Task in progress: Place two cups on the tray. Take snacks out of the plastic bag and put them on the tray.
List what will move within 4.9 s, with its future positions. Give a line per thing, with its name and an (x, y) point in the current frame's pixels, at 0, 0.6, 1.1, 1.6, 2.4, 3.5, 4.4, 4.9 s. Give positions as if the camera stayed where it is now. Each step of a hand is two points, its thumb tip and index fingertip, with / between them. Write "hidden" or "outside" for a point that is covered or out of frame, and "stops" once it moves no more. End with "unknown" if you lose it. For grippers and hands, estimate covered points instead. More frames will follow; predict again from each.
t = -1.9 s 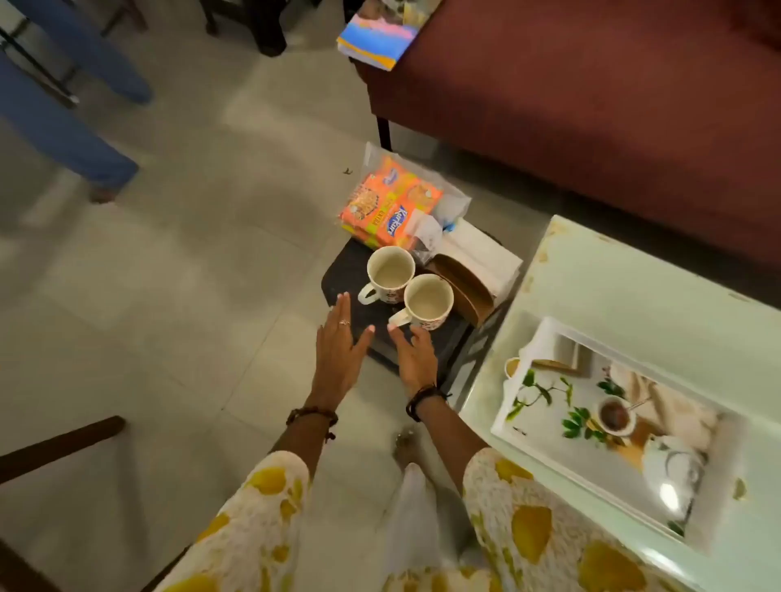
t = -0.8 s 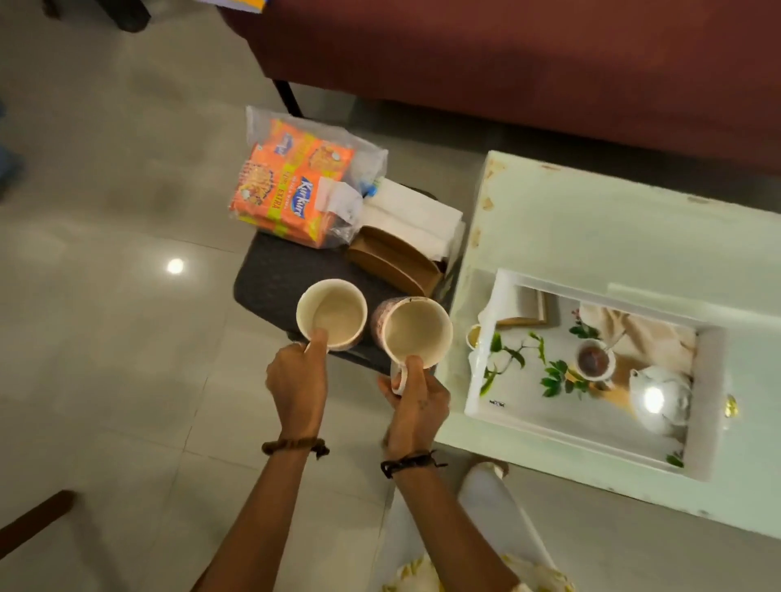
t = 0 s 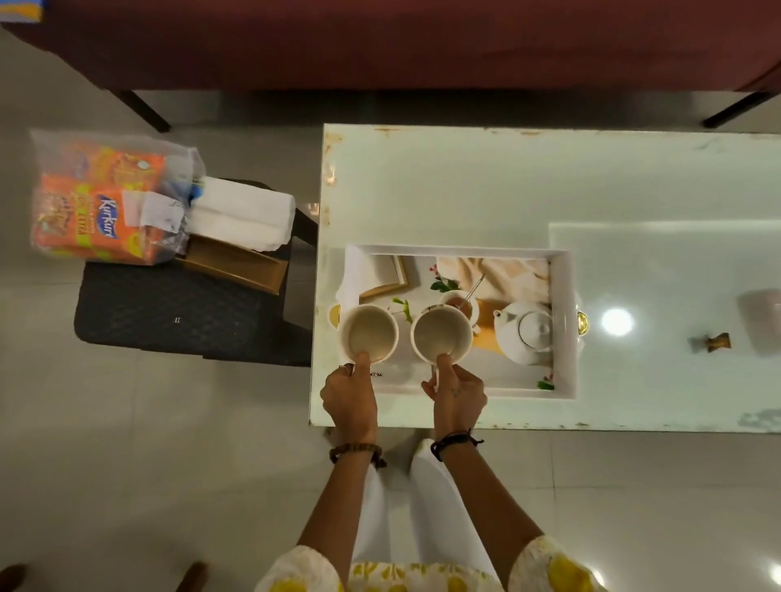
white floral mug: (370, 333) (377, 355) (378, 355) (382, 364) stops
white floral mug: (442, 334) (439, 348) (443, 352) stops
clear zip bag with blue seal: (116, 198) (116, 198) (116, 198) (116, 198) (108, 195) (430, 184) (460, 263) (448, 265)
orange Kurkure snack packet: hidden hidden hidden hidden hidden (427, 190) (461, 251) (508, 246)
orange Kurkure snack packet: (88, 219) (88, 219) (88, 219) (88, 219) (87, 217) (355, 205) (415, 251) (391, 259)
left hand: (357, 350)/(371, 377) (369, 373)/(381, 395) (370, 372)/(378, 388) (259, 319)/(268, 314) (83, 223)/(95, 239) (337, 211)/(349, 214) (390, 251)/(379, 245) unknown
right hand: (436, 356)/(421, 379) (436, 369)/(423, 396) (439, 367)/(454, 387) (267, 286)/(274, 278) (137, 193)/(165, 191) (572, 161)/(555, 157) (560, 242)/(561, 241) unknown

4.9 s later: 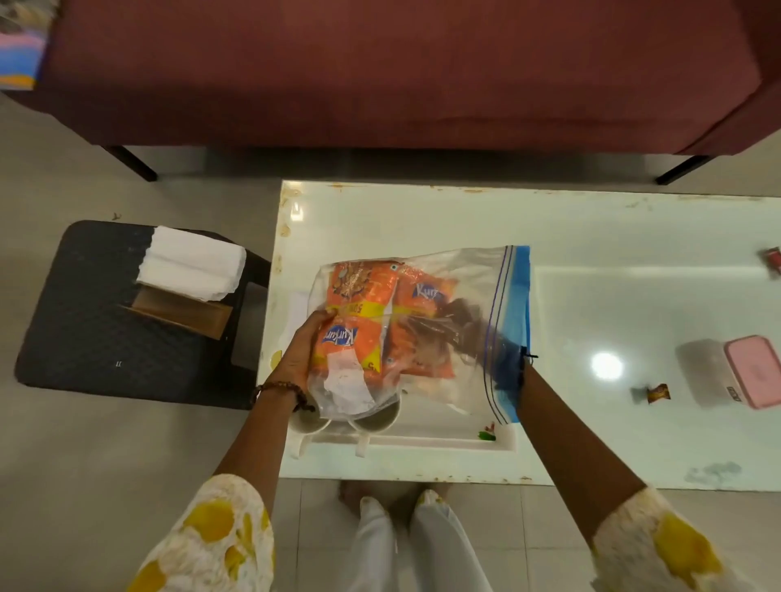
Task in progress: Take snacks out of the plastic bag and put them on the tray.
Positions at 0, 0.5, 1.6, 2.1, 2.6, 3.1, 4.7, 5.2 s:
clear zip bag with blue seal: (376, 314) (369, 316) (366, 311) (371, 309) (375, 307) (349, 300) hidden hidden
orange Kurkure snack packet: (436, 297) (481, 293) (457, 314) stops
orange Kurkure snack packet: (318, 309) (301, 316) (304, 309) (377, 300) (472, 288) (493, 374) (511, 376) (511, 376)
orange Kurkure snack packet: hidden hidden hidden hidden (318, 306) (292, 301) hidden hidden

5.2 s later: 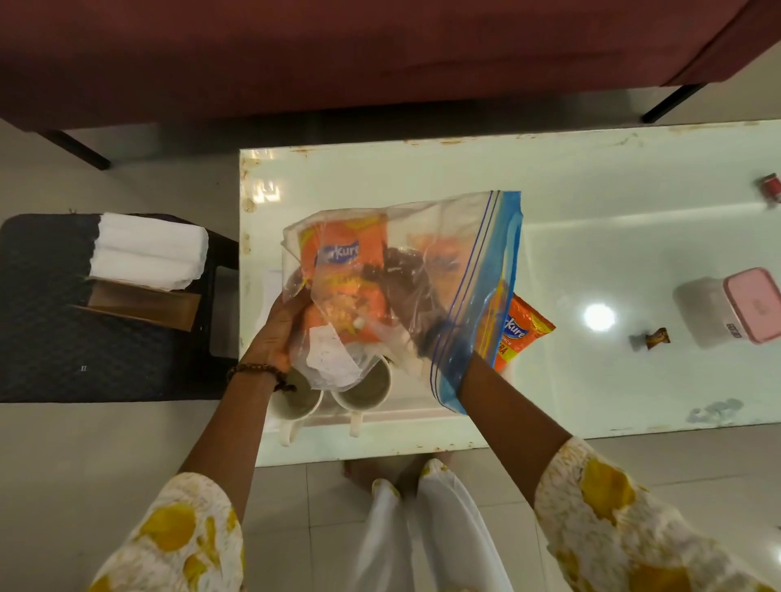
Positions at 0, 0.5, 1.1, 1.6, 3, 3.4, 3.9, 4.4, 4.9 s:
clear zip bag with blue seal: hidden (356, 285) (330, 263) (343, 271) (358, 270) (361, 264) (358, 256) (359, 257) (378, 273)
orange Kurkure snack packet: (509, 332) (509, 332) (509, 332) (509, 332) (509, 332) (509, 332) (489, 347) (498, 297) (520, 301)
orange Kurkure snack packet: hidden (435, 277) (444, 388) (419, 389) (420, 381) (432, 392) (444, 385) stops
orange Kurkure snack packet: hidden (305, 271) (275, 265) (289, 271) (314, 262) (316, 260) (316, 253) (317, 250) (336, 257)

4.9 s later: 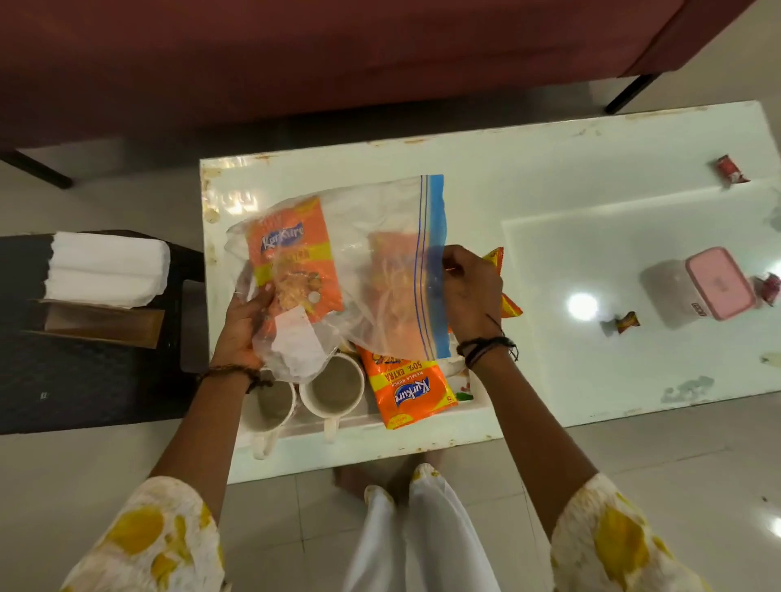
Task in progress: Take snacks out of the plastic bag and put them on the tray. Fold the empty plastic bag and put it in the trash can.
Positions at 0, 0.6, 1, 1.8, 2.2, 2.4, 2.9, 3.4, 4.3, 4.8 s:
clear zip bag with blue seal: (342, 275) (326, 276) (316, 277) (294, 279) (307, 278) (323, 283) (349, 266) (385, 277) (604, 339) outside
orange Kurkure snack packet: (294, 261) (344, 263) (382, 265) (505, 344) (481, 355) (482, 359) stops

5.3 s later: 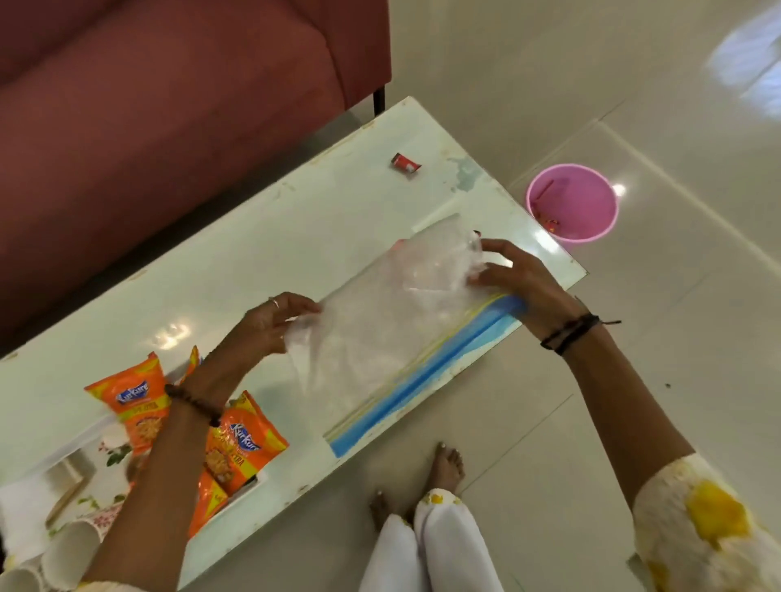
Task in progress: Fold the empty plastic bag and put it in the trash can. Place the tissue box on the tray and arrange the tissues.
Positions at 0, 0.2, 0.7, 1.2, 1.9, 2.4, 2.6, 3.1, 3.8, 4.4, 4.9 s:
clear zip bag with blue seal: (400, 330) (402, 340) (378, 333) (488, 248) (618, 165) (577, 192) (578, 181) (573, 148) hidden hidden hidden
left hand: (296, 335)/(317, 312) (332, 353)/(324, 281) (356, 315)/(354, 307) (415, 237)/(430, 236) (584, 147)/(579, 159) (569, 223)/(561, 202) (576, 209)/(564, 194) (475, 210)/(472, 189) (142, 517)/(127, 487) outside outside
right hand: (470, 280)/(462, 252) (449, 286)/(436, 263) (470, 291)/(411, 310) (516, 243)/(523, 233) (626, 190)/(635, 189) (560, 218)/(599, 213) (571, 217)/(595, 196) (493, 200)/(483, 190) (174, 456)/(166, 422) outside outside

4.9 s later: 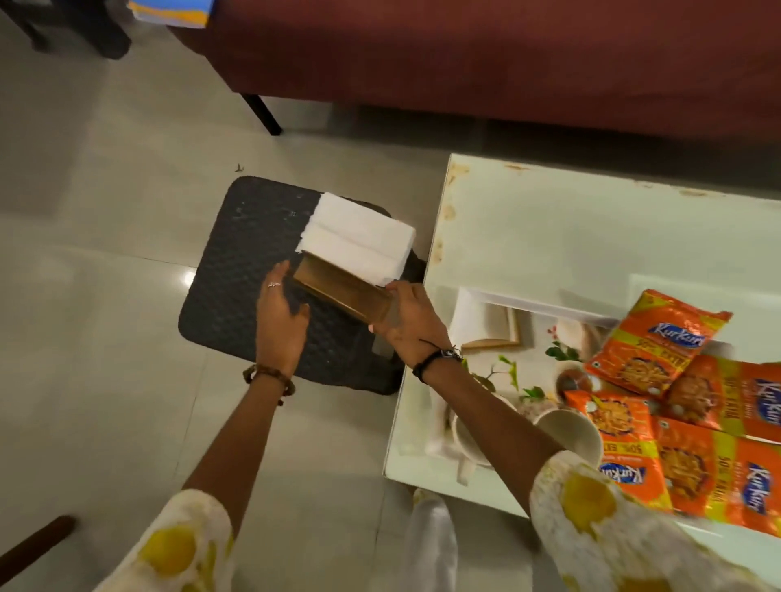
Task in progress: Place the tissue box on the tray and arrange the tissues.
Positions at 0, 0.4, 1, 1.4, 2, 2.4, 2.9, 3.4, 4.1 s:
brown wooden tissue holder: (342, 288) (334, 291) (521, 333) (505, 350) (497, 358) stops
stack of white tissues: (356, 238) (356, 238) (356, 238) (356, 238) (356, 238) (357, 236) (406, 257) (544, 301) (556, 323)
left hand: (307, 295)/(286, 262) (282, 292)/(276, 283) (492, 347)/(488, 338) (493, 360)/(492, 349) (439, 308)/(439, 297) (355, 263)/(352, 236) (341, 252)/(336, 248) (503, 275)/(508, 267) (520, 299)/(525, 305)
right hand: (367, 321)/(385, 285) (355, 317)/(372, 279) (583, 376)/(591, 328) (569, 382)/(573, 348) (449, 315)/(444, 299) (388, 246)/(426, 245) (412, 248)/(418, 235) (590, 301)/(579, 285) (604, 328)/(614, 309)

